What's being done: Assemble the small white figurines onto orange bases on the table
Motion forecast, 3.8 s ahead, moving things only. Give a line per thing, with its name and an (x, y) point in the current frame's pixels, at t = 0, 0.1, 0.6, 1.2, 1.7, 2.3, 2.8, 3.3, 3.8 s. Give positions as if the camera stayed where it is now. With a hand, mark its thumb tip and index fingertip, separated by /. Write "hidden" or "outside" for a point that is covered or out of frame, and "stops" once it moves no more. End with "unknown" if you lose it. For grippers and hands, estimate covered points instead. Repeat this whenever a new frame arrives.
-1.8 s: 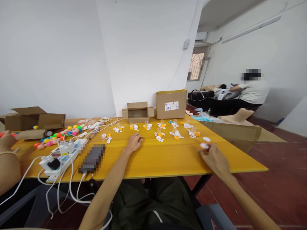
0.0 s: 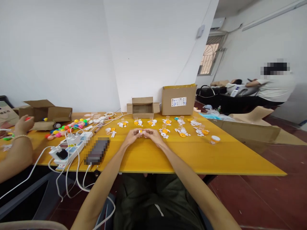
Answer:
left hand: (144, 134)/(143, 132) (144, 133)/(143, 132) (143, 131)/(143, 134) (142, 130)/(142, 134) stops

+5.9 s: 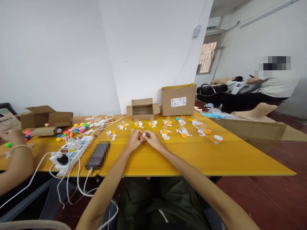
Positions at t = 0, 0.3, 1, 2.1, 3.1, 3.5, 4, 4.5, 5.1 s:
small white figurine: (144, 135) (145, 136) (146, 136) (151, 133) (144, 136) (146, 136) (143, 134) stops
round orange base: (140, 135) (142, 138) (142, 138) (144, 138) (140, 143) stops
small clear plastic piece: (132, 131) (132, 131) (132, 131) (132, 131) (133, 132) (143, 136) hidden hidden hidden
left hand: (147, 139)/(142, 136) (146, 140)/(144, 136) (148, 141)/(148, 136) (147, 142)/(147, 135) (134, 131)/(136, 129) (146, 136)/(146, 136) (143, 133)/(143, 134) (144, 135)/(142, 134) (145, 136)/(144, 134)
right hand: (141, 136)/(141, 136) (144, 138)/(142, 138) (144, 137)/(141, 138) (148, 134)/(145, 131) (141, 139)/(142, 137) (142, 138)/(143, 138) (141, 135)/(142, 137) (141, 133)/(142, 139) (141, 133)/(144, 140)

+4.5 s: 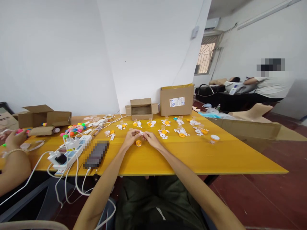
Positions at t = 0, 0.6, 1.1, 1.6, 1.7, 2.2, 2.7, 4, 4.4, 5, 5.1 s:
small white figurine: (142, 134) (142, 134) (142, 134) (142, 134) (142, 134) (142, 134) (142, 134) (146, 131) stops
left hand: (143, 134)/(141, 133) (143, 136)/(142, 134) (144, 136)/(142, 134) (143, 136)/(142, 134) (143, 136)/(142, 134) (143, 136)/(142, 134) (143, 136)/(142, 134) (134, 134)/(134, 133) (142, 134)/(139, 132) (145, 134)/(147, 129) (145, 134)/(147, 128)
right hand: (140, 133)/(141, 138) (140, 132)/(142, 139) (141, 133)/(142, 139) (140, 133)/(142, 140) (140, 133)/(142, 140) (141, 133)/(142, 140) (141, 132)/(142, 140) (145, 130)/(146, 135) (146, 129)/(147, 133) stops

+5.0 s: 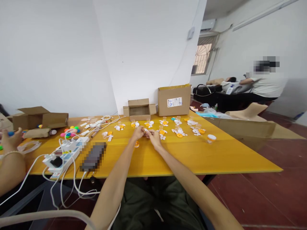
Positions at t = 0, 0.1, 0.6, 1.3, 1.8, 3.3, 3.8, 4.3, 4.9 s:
small white figurine: (145, 131) (145, 131) (144, 132) (143, 132) (143, 133) (145, 134) hidden hidden (141, 140)
round orange base: (137, 144) (137, 144) (137, 144) (137, 144) (137, 144) (137, 144) (138, 142) (143, 139) (144, 137)
left hand: (143, 135)/(145, 129) (143, 135)/(145, 129) (141, 131)/(141, 129) (144, 134)/(142, 133) (145, 135)/(144, 133) (144, 137)/(144, 135) (141, 131)/(140, 134) (140, 146)/(143, 139) (145, 145)/(144, 139)
right hand: (144, 130)/(144, 133) (144, 130)/(144, 133) (142, 131)/(141, 134) (142, 132)/(141, 136) (142, 131)/(142, 137) (147, 135)/(145, 134) (136, 145)/(134, 142) (140, 142)/(139, 142) (139, 140)/(139, 140)

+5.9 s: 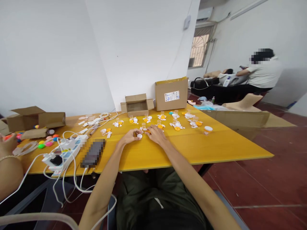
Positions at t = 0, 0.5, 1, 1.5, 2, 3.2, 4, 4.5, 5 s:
right hand: (145, 133)/(145, 133) (140, 136)/(139, 138) (140, 137)/(139, 138) (140, 136)/(140, 137) (140, 135)/(140, 137) (139, 137)/(138, 139) (142, 132)/(141, 134) (146, 134)/(145, 138) (146, 134)/(145, 137)

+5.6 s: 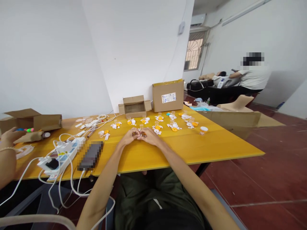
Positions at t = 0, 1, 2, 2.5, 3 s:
left hand: (140, 136)/(139, 138) (141, 137)/(138, 138) (142, 136)/(140, 137) (137, 128)/(136, 131) (134, 127)/(134, 130)
right hand: (136, 139)/(138, 137) (137, 142)/(139, 140) (143, 127)/(143, 125) (140, 130)/(140, 129) (134, 138)/(136, 137)

